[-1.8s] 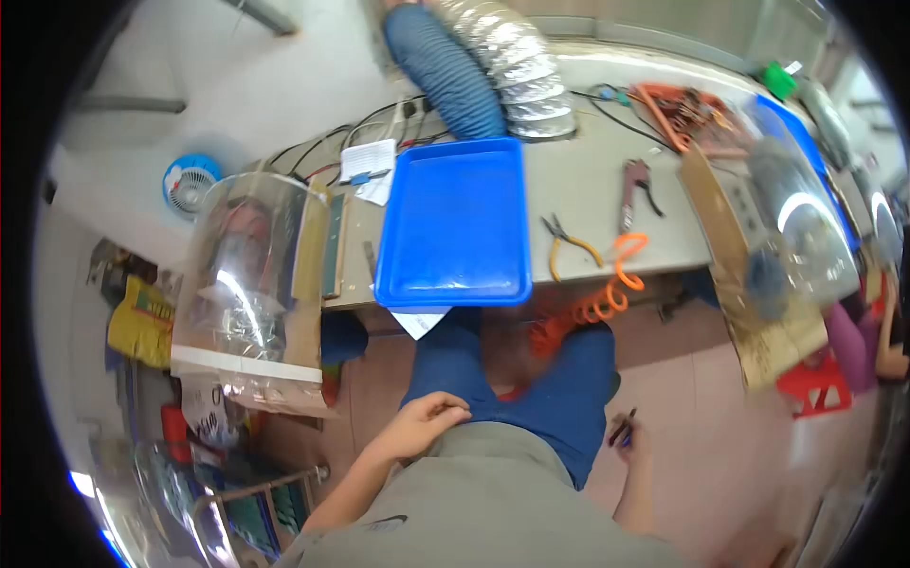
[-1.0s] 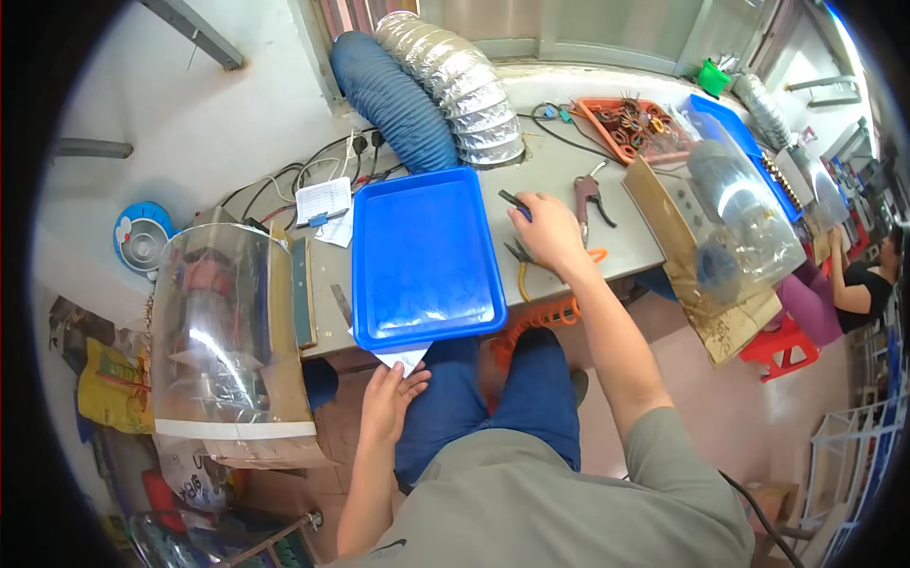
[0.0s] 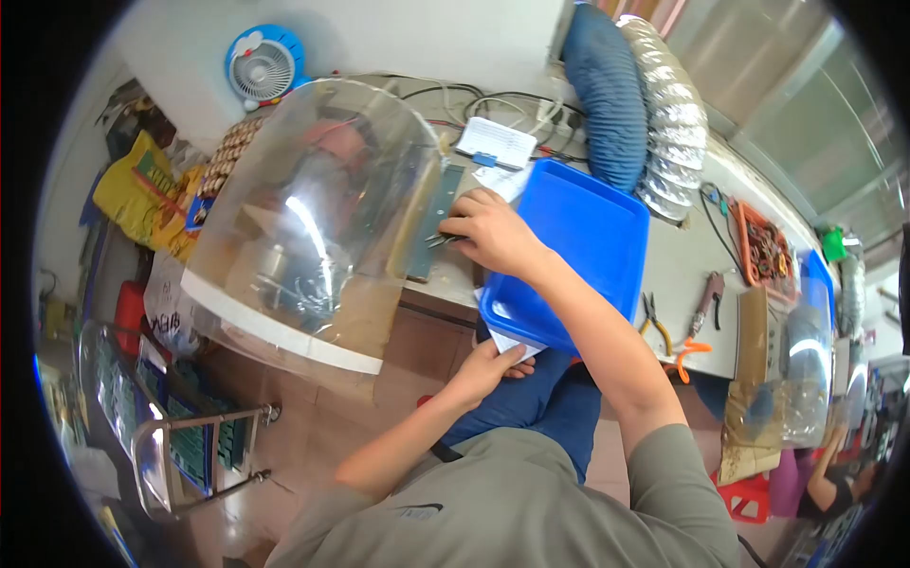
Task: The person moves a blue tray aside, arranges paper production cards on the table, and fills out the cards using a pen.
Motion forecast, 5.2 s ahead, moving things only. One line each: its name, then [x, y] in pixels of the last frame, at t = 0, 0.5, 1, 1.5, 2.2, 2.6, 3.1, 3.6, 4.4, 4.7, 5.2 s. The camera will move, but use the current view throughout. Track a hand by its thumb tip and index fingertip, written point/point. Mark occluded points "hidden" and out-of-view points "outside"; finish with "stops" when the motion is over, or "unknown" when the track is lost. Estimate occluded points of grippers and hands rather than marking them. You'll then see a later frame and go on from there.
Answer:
blue plastic tray: [572, 256] [572, 256] [572, 256] [572, 256] [572, 256] [572, 256] [572, 256] [572, 256] [570, 260] [582, 262] [709, 267]
filled-in paper production card: [512, 342] [512, 342] [512, 342] [512, 342] [512, 342] [512, 342] [512, 342] [512, 342] [516, 338] [504, 325] [514, 328]
left hand: [522, 345]/[530, 348] [500, 380]/[504, 368] [232, 488]/[252, 460] [259, 78]/[261, 93] [321, 104]/[321, 115] [314, 94]/[313, 105] [311, 78]/[309, 89] [299, 54]/[296, 64] [516, 371]/[503, 346] [505, 321]/[502, 321] [504, 347]/[506, 345]
right hand: [459, 247]/[445, 230] [490, 291]/[483, 257] [542, 323]/[535, 299] [548, 330]/[545, 312] [566, 325]/[560, 315] [574, 349]/[567, 341] [569, 354]/[558, 346] [564, 367]/[561, 353] [580, 356]/[581, 346] [602, 356]/[602, 347] [718, 363]/[722, 352]

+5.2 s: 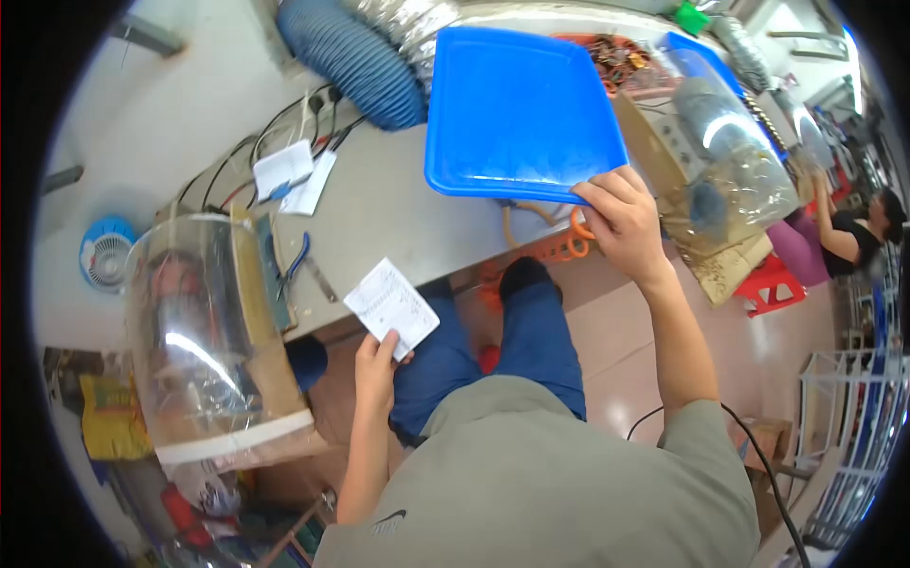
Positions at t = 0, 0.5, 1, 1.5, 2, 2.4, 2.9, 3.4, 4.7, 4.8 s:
blue plastic tray: [522, 118] [562, 129] stops
filled-in paper production card: [391, 307] [430, 315] [436, 361] [414, 362] [391, 332] [401, 272] [396, 238] [387, 231] stops
blank paper production card: [310, 186] [310, 186] [310, 186] [299, 193] [363, 230] [405, 216] [410, 219] [390, 222] stops
left hand: [391, 330]/[396, 325] [416, 349]/[422, 341] [404, 397]/[408, 385] [384, 393]/[386, 383] [356, 356]/[345, 345] [364, 251]/[359, 251] [367, 213]/[359, 209] [363, 252]/[366, 236] [371, 239]/[353, 217] [368, 227]/[357, 209]
right hand: [586, 204]/[578, 190] [618, 200]/[617, 175] [338, 231]/[326, 199] [313, 206]/[307, 199] [384, 236]/[382, 226] [437, 225]/[428, 208] [410, 262]/[402, 248] [382, 276]/[375, 254] [398, 275]/[392, 245] [399, 275]/[392, 245]

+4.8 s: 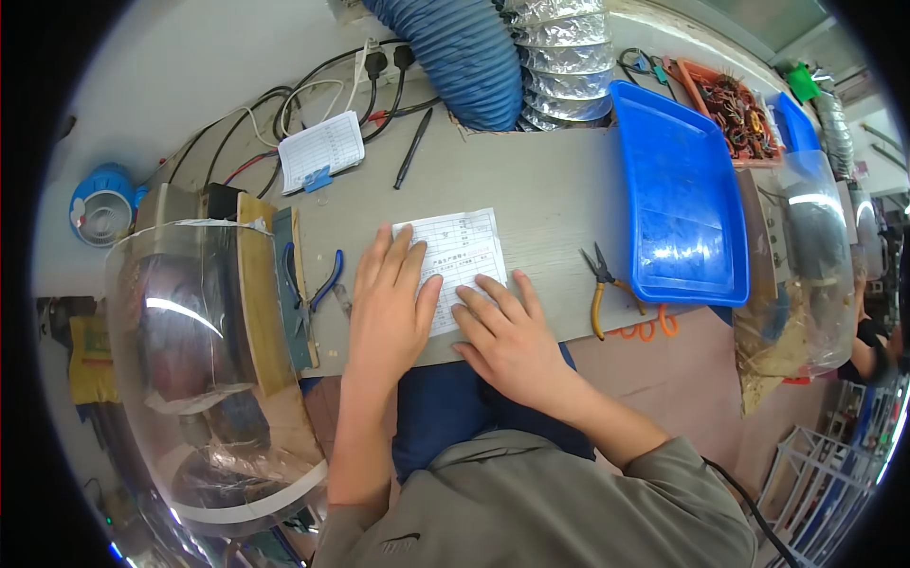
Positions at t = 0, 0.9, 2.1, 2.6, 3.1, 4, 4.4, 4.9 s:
blank paper production card: [458, 280] [452, 283] [455, 300] stops
black pen: [412, 148] [412, 148] [404, 260] [468, 162] [396, 268] [420, 223] [404, 256] [424, 227]
left hand: [434, 282]/[419, 247] [441, 339]/[428, 301] stops
right hand: [462, 347]/[460, 310] [467, 340]/[463, 309] [414, 267]/[407, 253] [471, 179]/[471, 169] [404, 273]/[405, 260] [423, 239]/[431, 228] [409, 266]/[409, 251] [428, 235]/[436, 226]

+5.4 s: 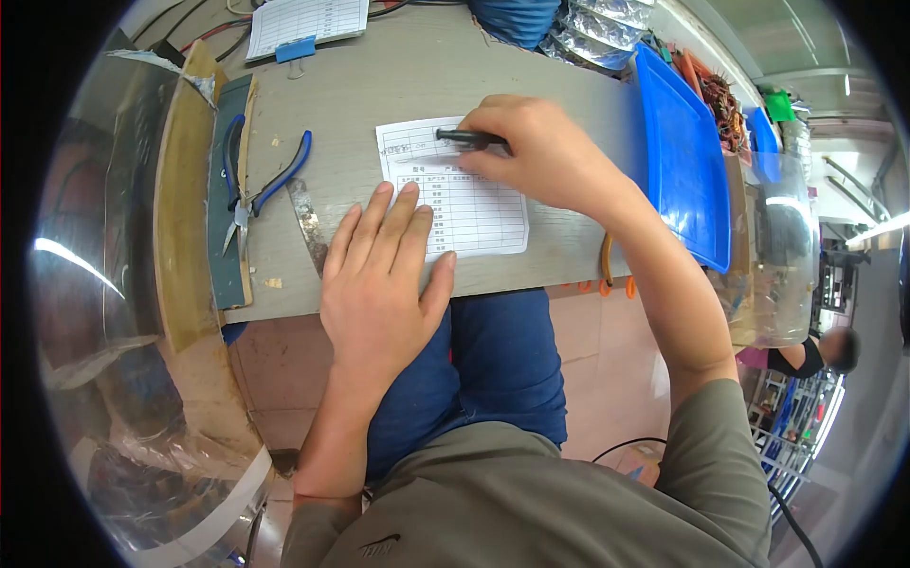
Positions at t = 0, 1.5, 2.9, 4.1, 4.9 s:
black pen: [473, 138] [488, 143] [502, 146] [403, 156] [404, 145]
right hand: [470, 156]/[468, 133] [491, 162]/[488, 140] [503, 156]/[501, 142] [416, 167]/[408, 149] [419, 152]/[421, 143]

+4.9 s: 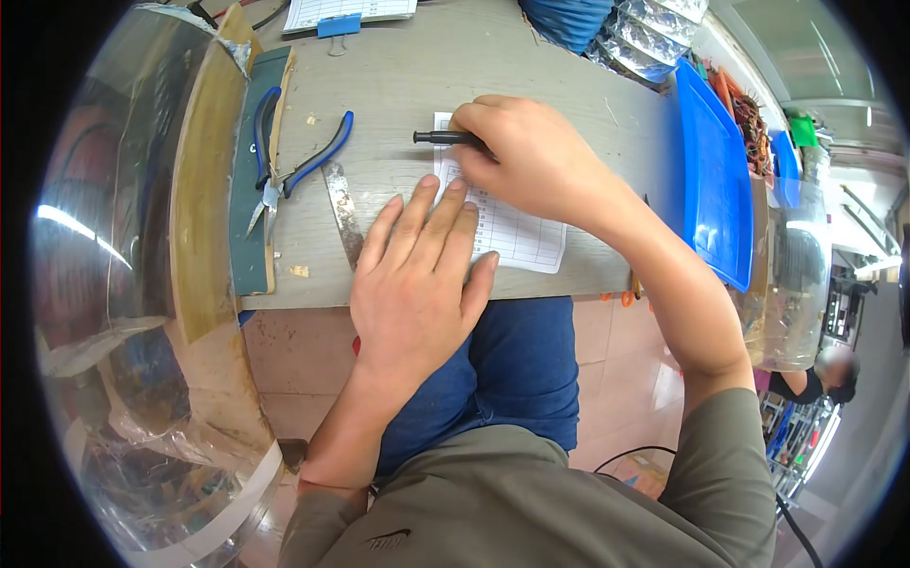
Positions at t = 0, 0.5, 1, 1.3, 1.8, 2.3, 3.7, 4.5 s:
filled-in paper production card: [442, 126] [442, 126] [442, 126] [442, 126] [442, 126] [489, 148] [545, 119] [501, 163]
blank paper production card: [513, 231] [513, 231] [513, 231] [513, 231] [513, 231] [513, 231] [513, 285] [513, 260]
black pen: [452, 138] [588, 55] [517, 146] [486, 154] [574, 82] [550, 217] [621, 153] [566, 261]
left hand: [486, 252]/[473, 206] [487, 253]/[471, 209] [497, 266]/[476, 220] [493, 263]/[472, 219] [490, 266]/[471, 220] [483, 283]/[483, 239] [440, 324]/[459, 299] [445, 262]/[483, 200]
right hand: [468, 146]/[469, 137] [604, 68]/[598, 50] [508, 163]/[512, 144] [492, 167]/[491, 148] [597, 107]/[598, 96] [567, 205]/[543, 169] [581, 161]/[573, 157] [585, 240]/[567, 195]

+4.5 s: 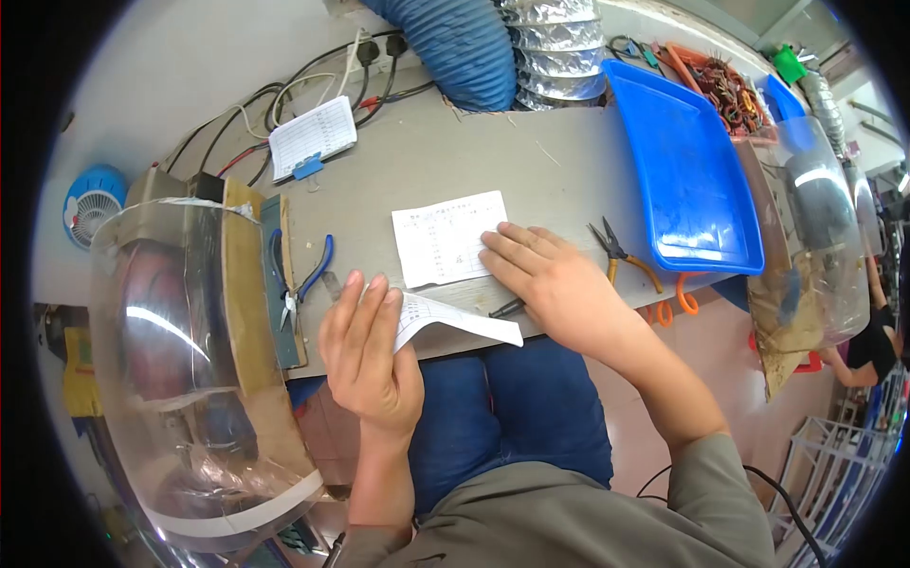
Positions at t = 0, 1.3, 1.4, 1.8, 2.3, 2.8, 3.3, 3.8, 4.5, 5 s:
blank paper production card: [448, 318] [488, 290] [479, 279] [470, 275] stops
black pen: [512, 307] [524, 360] [526, 342] [570, 280] [547, 248] [533, 378] [530, 294] [502, 257] [489, 257] [491, 259]
left hand: [381, 331]/[386, 286] [463, 347]/[469, 307] [474, 343]/[467, 300] [464, 334]/[446, 293] [466, 346]/[413, 292] [479, 391]/[478, 385] [479, 345]/[456, 321] [474, 333]/[456, 305] stops
right hand: [527, 284]/[495, 251] [527, 333]/[504, 300] [526, 314]/[502, 284] [534, 274]/[522, 246] [537, 229]/[513, 242] [631, 310]/[523, 385] [505, 307]/[485, 318] [462, 268]/[457, 249] [449, 267]/[453, 251] [453, 267]/[456, 254]

